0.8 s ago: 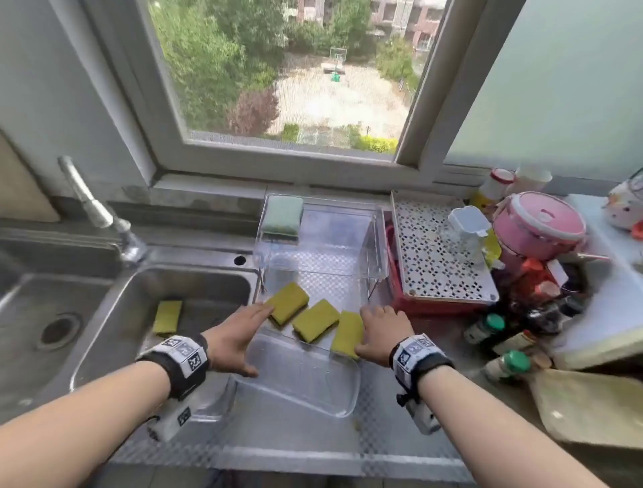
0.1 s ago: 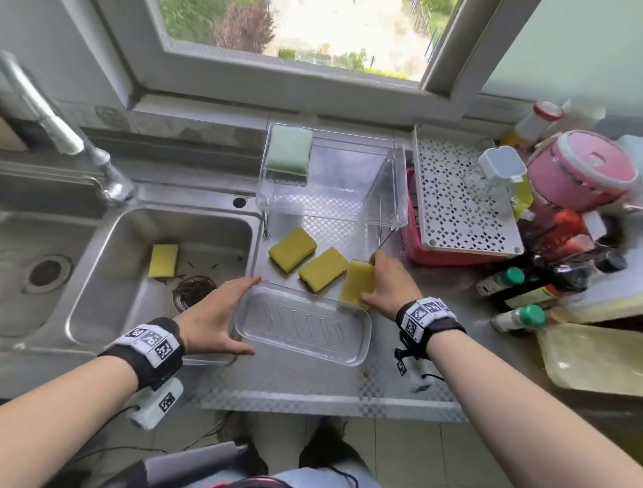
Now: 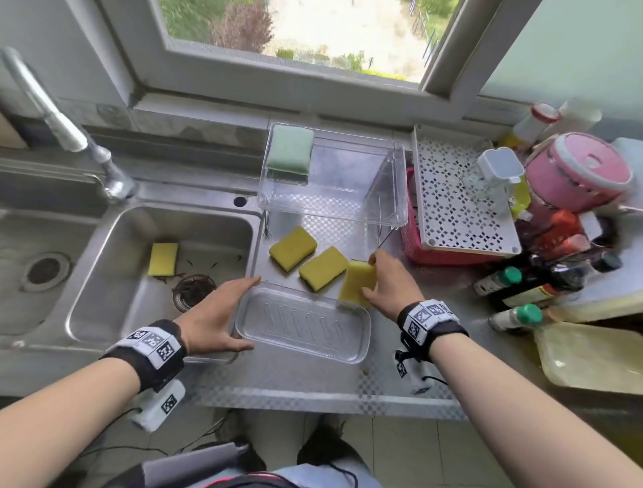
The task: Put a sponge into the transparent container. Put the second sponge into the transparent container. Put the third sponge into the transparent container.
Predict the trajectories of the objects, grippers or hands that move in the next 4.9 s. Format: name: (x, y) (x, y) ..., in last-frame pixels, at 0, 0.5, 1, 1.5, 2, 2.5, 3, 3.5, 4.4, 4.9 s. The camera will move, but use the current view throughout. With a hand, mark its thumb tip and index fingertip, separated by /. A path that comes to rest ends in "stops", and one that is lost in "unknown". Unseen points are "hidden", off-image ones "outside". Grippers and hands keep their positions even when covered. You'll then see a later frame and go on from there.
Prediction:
yellow and green sponge: (358, 283) (341, 284) (267, 317) stops
yellow and green sponge: (323, 268) (323, 268) (323, 268) (323, 268) (323, 268) (324, 268) (319, 258) (303, 318) stops
left hand: (259, 347)/(260, 274) (256, 349)/(256, 285) stops
right hand: (364, 290)/(372, 268) (350, 300)/(348, 279) (280, 348)/(279, 328) (269, 338)/(272, 333) (328, 278)/(330, 269) (328, 272)/(347, 264) (333, 269)/(337, 247) (309, 345)/(312, 327) (316, 258)/(319, 258) (302, 247)/(315, 251)

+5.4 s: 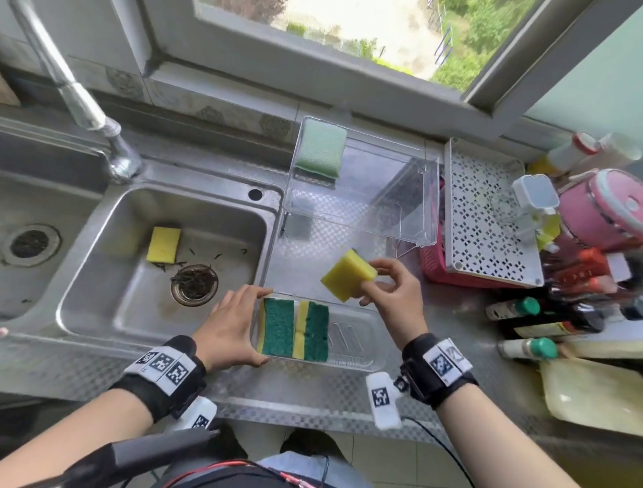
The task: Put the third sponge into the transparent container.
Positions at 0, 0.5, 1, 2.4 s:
yellow and green sponge: (349, 275) (355, 336) (354, 331) (343, 332)
right hand: (365, 286)/(371, 267) (364, 363)/(365, 347) (300, 343)/(323, 346) (334, 334)/(348, 331)

